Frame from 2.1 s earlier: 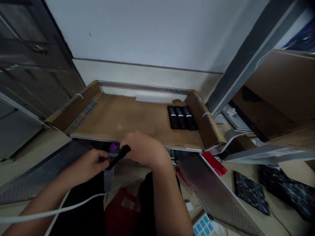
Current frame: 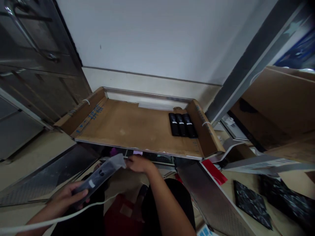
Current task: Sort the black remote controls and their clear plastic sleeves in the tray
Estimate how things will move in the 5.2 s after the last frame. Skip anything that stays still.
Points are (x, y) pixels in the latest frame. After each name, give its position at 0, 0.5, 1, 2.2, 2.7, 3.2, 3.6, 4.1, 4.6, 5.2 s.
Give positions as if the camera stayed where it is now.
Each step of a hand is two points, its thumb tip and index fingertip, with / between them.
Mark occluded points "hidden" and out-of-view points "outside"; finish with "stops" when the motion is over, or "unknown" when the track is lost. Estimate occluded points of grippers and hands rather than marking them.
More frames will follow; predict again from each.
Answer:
black remote control: (94, 183) (91, 180) (87, 176) (116, 123) (99, 117) (96, 116) stops
clear plastic sleeve: (100, 178) (96, 178) (90, 177) (115, 124) (96, 121) stops
black remote control: (174, 125) (174, 125) (174, 125) (174, 125) (174, 125) (174, 125) (173, 121) (163, 127) (166, 107) (168, 105)
right hand: (124, 163)/(126, 167) (130, 150)/(126, 155) (102, 201)/(102, 192) unknown

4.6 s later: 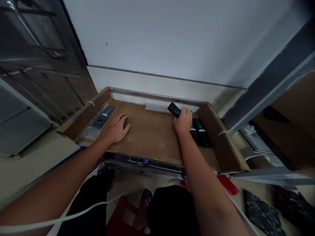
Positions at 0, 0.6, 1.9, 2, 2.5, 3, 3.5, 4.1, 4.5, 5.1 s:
black remote control: (176, 111) (178, 108) (182, 104) (188, 112) (159, 147) (135, 147) (124, 156) (102, 170) (110, 163) (113, 161)
clear plastic sleeve: hidden hidden (155, 114) (155, 125) (125, 188) (99, 183) (105, 177) (100, 191) (108, 184) (110, 183)
left hand: (129, 125)/(129, 118) (130, 125)/(129, 118) (127, 123)/(127, 116) (124, 122)/(125, 114) (112, 139)/(124, 138) (103, 175)/(105, 172) (104, 177)/(107, 173) (109, 190)/(109, 171) (114, 184)/(118, 174) (114, 180)/(118, 177)
right hand: (178, 118)/(179, 112) (180, 116)/(181, 111) (176, 111)/(178, 110) (174, 117)/(176, 116) (136, 156)/(143, 155) (123, 162)/(128, 161) (108, 176)/(118, 170) (105, 185)/(105, 180) (112, 179)/(113, 169) (117, 180)/(120, 169)

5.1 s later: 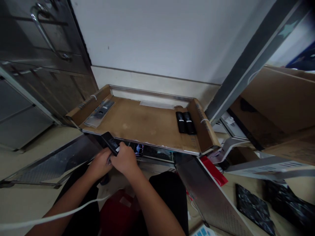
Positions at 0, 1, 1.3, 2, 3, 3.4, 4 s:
black remote control: (112, 144) (115, 168) (115, 170) (115, 175) (119, 173) (120, 171) (109, 172)
clear plastic sleeve: (109, 161) (101, 160) (99, 159) (96, 159) (109, 162) (112, 158) (111, 162)
left hand: (112, 159)/(115, 157) (106, 158)/(107, 154) (107, 159)/(109, 156) (106, 166)/(114, 158) (113, 161)/(114, 163) (116, 163)/(117, 166) (116, 160)/(115, 163)
right hand: (114, 158)/(117, 150) (110, 171)/(111, 171) (110, 175)/(110, 174) (107, 174)/(105, 167) (113, 171)/(113, 168) (115, 171)/(116, 168) (118, 152)/(118, 158)

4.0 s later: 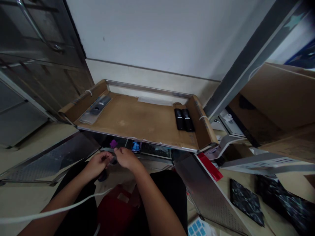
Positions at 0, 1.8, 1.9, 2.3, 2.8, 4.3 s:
black remote control: (106, 169) (109, 172) (111, 153) (114, 107) (111, 103) (110, 103)
clear plastic sleeve: (108, 159) (98, 172) (102, 155) (111, 113) (107, 108) (107, 107)
black remote control: (179, 119) (179, 119) (179, 119) (179, 119) (179, 119) (171, 112)
left hand: (113, 157)/(112, 160) (99, 182)/(112, 160) unknown
right hand: (115, 149)/(115, 155) (108, 174)/(109, 176) (121, 159)/(119, 165) (171, 128)/(154, 133) (169, 131)/(155, 131) (167, 121)/(171, 119)

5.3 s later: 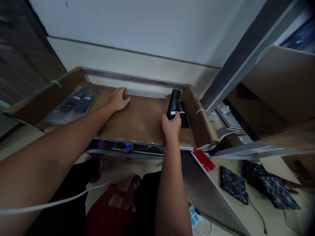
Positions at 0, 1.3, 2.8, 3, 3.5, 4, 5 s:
black remote control: (173, 106) (163, 115) (171, 117) (149, 115) (155, 130) (146, 142) (137, 124)
clear plastic sleeve: hidden (124, 121) (139, 119) (119, 115) (110, 114) (109, 114) (118, 104)
left hand: (130, 99)/(128, 90) (105, 101)/(102, 107) (117, 107)/(113, 99) (134, 131)/(140, 111) (131, 121)/(135, 118) stops
right hand: (164, 115)/(168, 115) (154, 123)/(155, 123) (159, 124)/(162, 123) (141, 125)/(143, 124) (151, 130)/(152, 131) (143, 142)/(148, 147) (136, 127)/(136, 122)

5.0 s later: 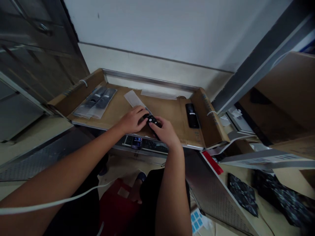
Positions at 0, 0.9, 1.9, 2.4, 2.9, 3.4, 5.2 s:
black remote control: (152, 121) (150, 120) (150, 118) (146, 113) (142, 113) (139, 108) (131, 104)
clear plastic sleeve: (135, 102) (136, 102) (137, 102) (139, 103) (134, 105) (138, 106) (134, 109)
left hand: (146, 120)/(150, 115) (144, 117)/(146, 117) (142, 119)/(145, 118) (143, 119)/(147, 117) (143, 122)/(145, 121) (142, 122)/(145, 119) (136, 101)/(133, 103)
right hand: (150, 123)/(150, 120) (149, 125)/(149, 120) (149, 124)/(150, 119) (147, 119)/(146, 115) (146, 126)/(148, 119) (146, 123)/(146, 122) (148, 128)/(149, 128)

